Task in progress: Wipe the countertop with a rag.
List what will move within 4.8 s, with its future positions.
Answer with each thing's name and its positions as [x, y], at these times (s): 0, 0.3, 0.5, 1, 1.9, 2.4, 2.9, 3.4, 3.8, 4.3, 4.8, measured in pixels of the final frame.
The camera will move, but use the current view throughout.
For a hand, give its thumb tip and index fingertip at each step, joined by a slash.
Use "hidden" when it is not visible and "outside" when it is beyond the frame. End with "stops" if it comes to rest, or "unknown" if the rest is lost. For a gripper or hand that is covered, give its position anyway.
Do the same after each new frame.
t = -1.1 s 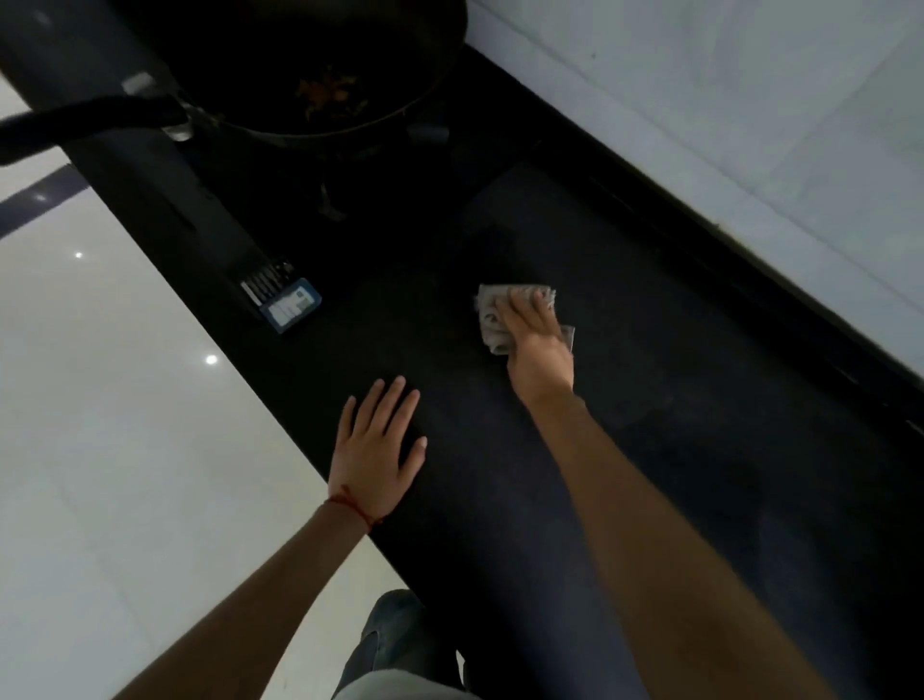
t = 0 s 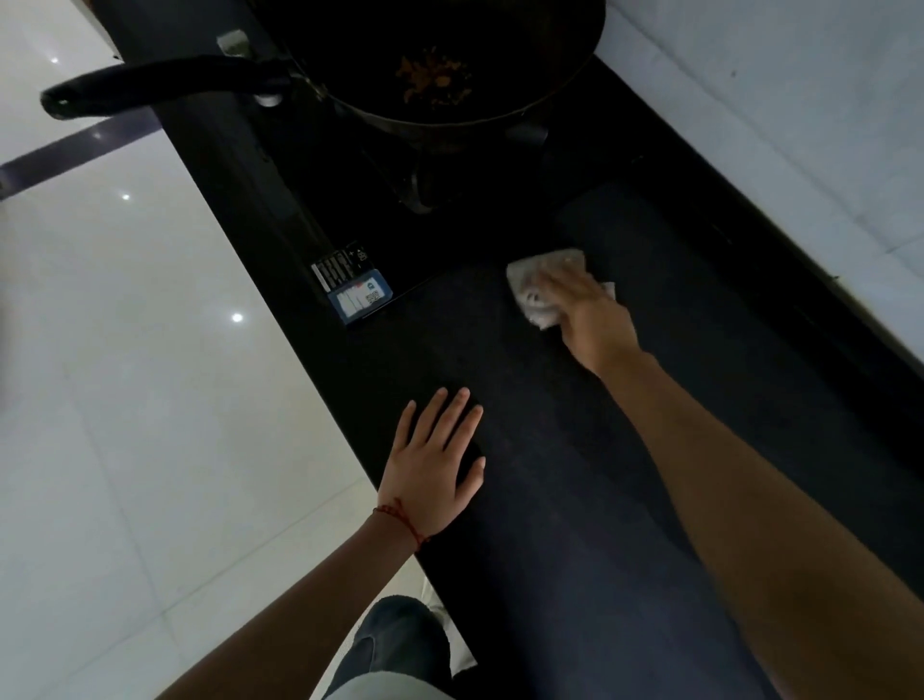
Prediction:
gray rag: [552, 286] [537, 322] [561, 323] [531, 417] [265, 544] [211, 425] [114, 275] [33, 154] [15, 98] outside outside
left hand: [477, 456]/[472, 407] [476, 457]/[471, 408] [477, 458]/[471, 410] [465, 474]/[457, 436] outside outside outside outside outside outside outside
right hand: [566, 312]/[539, 269] [558, 350]/[528, 308] [559, 353]/[545, 300] [537, 444]/[519, 394] [275, 544]/[260, 522] [211, 422]/[216, 410] [111, 265]/[117, 267] [27, 146]/[36, 149] [11, 89]/[18, 96] outside outside

